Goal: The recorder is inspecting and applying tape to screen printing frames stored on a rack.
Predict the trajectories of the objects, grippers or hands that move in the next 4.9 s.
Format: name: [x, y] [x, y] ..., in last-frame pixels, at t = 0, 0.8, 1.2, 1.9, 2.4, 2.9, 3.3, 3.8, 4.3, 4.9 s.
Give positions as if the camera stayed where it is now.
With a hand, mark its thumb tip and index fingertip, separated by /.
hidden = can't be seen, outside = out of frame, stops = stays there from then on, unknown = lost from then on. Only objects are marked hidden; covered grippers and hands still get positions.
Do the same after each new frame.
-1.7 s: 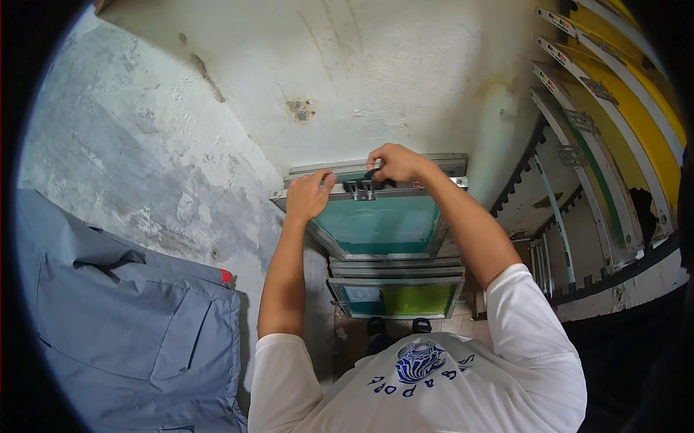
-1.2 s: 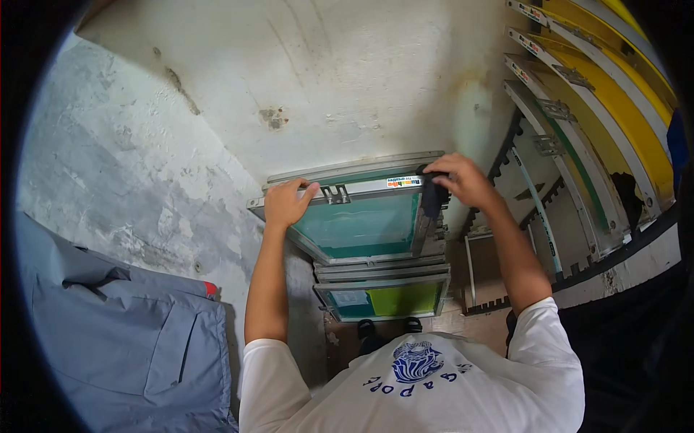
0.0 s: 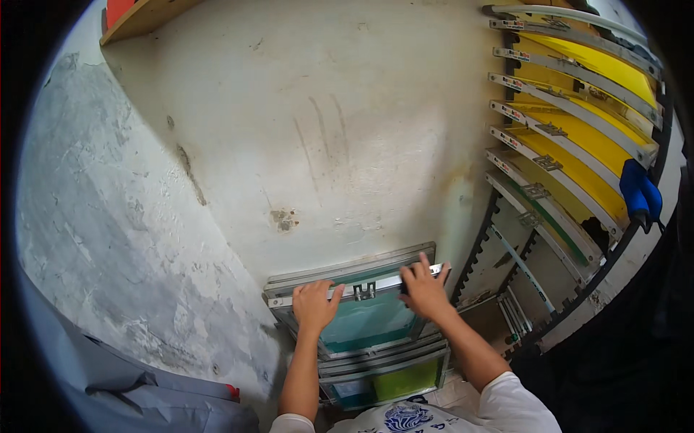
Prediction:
black cloth: [406, 284] [380, 291] [353, 298] [359, 283] [393, 266] [366, 298] [369, 298] [367, 296] [373, 294] [367, 311]
left hand: [342, 288]/[331, 285] [341, 294]/[333, 290] [335, 295]/[327, 291] [337, 295]/[323, 298] [339, 292]/[325, 295] [341, 289]/[329, 291] [343, 288]/[332, 289] [342, 286]/[331, 287] [340, 285]/[330, 287] [335, 289]/[324, 291]
right hand: [401, 298]/[403, 271] [391, 300]/[380, 277] [354, 297]/[347, 288] [368, 282]/[364, 270] [393, 269]/[396, 254] [364, 302]/[366, 288] [365, 301]/[371, 289] [365, 303]/[369, 291] [372, 309]/[373, 295] [369, 319]/[369, 304]

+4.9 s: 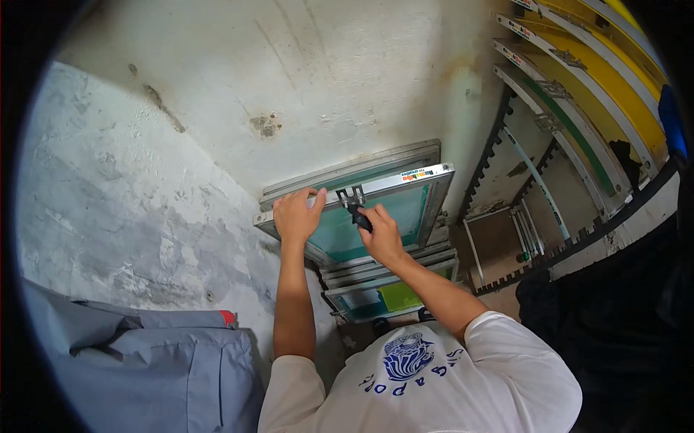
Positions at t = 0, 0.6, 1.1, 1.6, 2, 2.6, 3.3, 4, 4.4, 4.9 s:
black cloth: [359, 216] [363, 228] [346, 218] [375, 205] [489, 189] [465, 154] [396, 167] [332, 193] [317, 187] [328, 195]
left hand: [323, 192]/[313, 196] [318, 192]/[308, 197] [315, 193]/[306, 198] [319, 193]/[310, 196] [322, 189]/[315, 193] [324, 189]/[316, 193] [323, 189]/[315, 193] [314, 195]/[313, 195] [303, 190]/[307, 186] [311, 205]/[320, 193]
right hand: [362, 226]/[361, 208] [361, 238]/[366, 223] [343, 221]/[351, 217] [372, 203]/[378, 197] [478, 189]/[486, 188] [456, 174]/[462, 153] [401, 197]/[396, 171] [346, 195]/[325, 199] [320, 200]/[318, 185] [352, 181]/[358, 178]

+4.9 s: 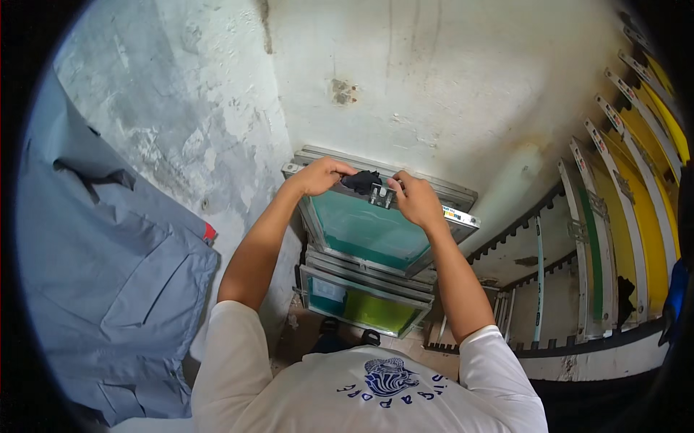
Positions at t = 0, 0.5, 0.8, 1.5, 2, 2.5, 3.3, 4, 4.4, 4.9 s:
black cloth: [361, 182] [354, 188] [359, 194] [331, 174] [295, 168] [365, 184] [384, 173] [448, 208] [398, 192] [474, 215]
left hand: [342, 182]/[355, 176] [338, 171]/[364, 167] [344, 178]/[372, 172] [322, 187]/[333, 165] [290, 178]/[292, 156] [365, 185]/[371, 174] [370, 173]/[371, 156] [367, 166]/[369, 165] [367, 169]/[369, 167] [375, 168]/[371, 169]
right hand: [390, 182]/[396, 183] [398, 175]/[406, 177] [402, 175]/[411, 179] [411, 169]/[418, 176] [409, 166]/[415, 177] [392, 172]/[396, 173] [386, 180]/[381, 175] [455, 217]/[451, 199] [410, 208]/[404, 188] [480, 232]/[481, 213]

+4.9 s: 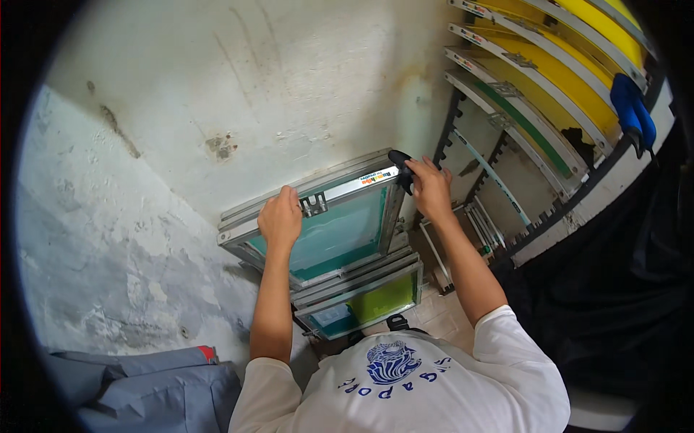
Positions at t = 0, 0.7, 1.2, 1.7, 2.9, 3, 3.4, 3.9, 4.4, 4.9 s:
black cloth: [402, 170] [315, 197] [384, 156] [375, 178] [318, 182] [309, 192] [321, 175] [303, 196] [346, 169] [396, 168]
right hand: [417, 179]/[407, 164] [329, 193]/[322, 178] [392, 161]/[387, 145] [381, 191]/[372, 175] [317, 190]/[312, 181] [310, 201]/[303, 189] [315, 181]/[315, 177] [311, 208]/[303, 185] [347, 184]/[343, 165] [403, 185]/[396, 165]

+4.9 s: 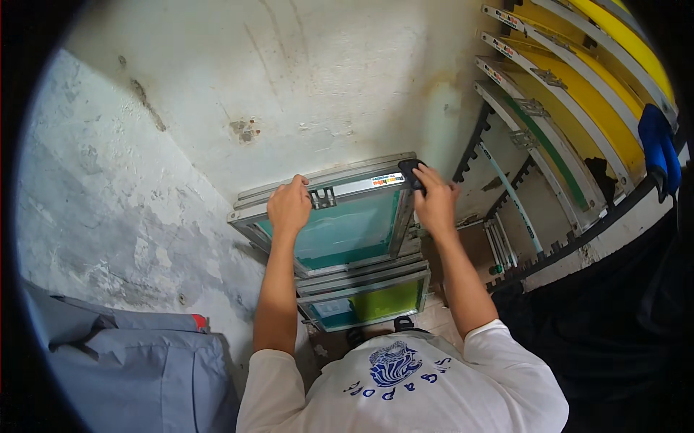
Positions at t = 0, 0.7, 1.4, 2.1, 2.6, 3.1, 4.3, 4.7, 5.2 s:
black cloth: [412, 173] [421, 196] [376, 198] [336, 215] [329, 213] [347, 213] [383, 193] [351, 202] [350, 214]
left hand: [302, 190]/[303, 184] [294, 189]/[296, 186] [302, 187]/[303, 182] [311, 179]/[308, 179] [309, 182]/[306, 182] [302, 186]/[300, 186] [300, 186]/[301, 183] [306, 181]/[306, 180] [310, 180]/[308, 183]
right hand: [417, 191]/[413, 170] [422, 210]/[421, 190] [378, 201]/[381, 192] [332, 213]/[333, 211] [325, 206]/[329, 213] [348, 208]/[356, 203] [377, 198]/[384, 188] [349, 204]/[354, 192] [351, 216]/[352, 203]

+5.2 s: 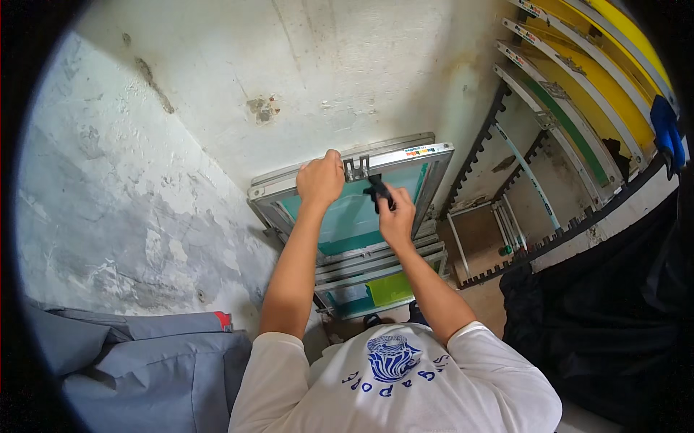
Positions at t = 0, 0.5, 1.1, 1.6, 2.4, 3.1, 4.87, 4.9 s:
black cloth: [380, 193] [378, 156] [441, 148] [408, 162] [354, 164] [352, 158] [345, 159] [346, 159]
aluminum printing frame with teal mesh: [352, 208] [358, 208] [365, 207] [371, 212] [364, 210] [355, 209] stops
right hand: [380, 195]/[381, 182] [383, 177]/[380, 157] [450, 165]/[445, 147] [418, 170]/[411, 156] [359, 163]/[350, 159] [351, 160]/[353, 161] [349, 163]/[346, 163] [348, 162]/[347, 163]

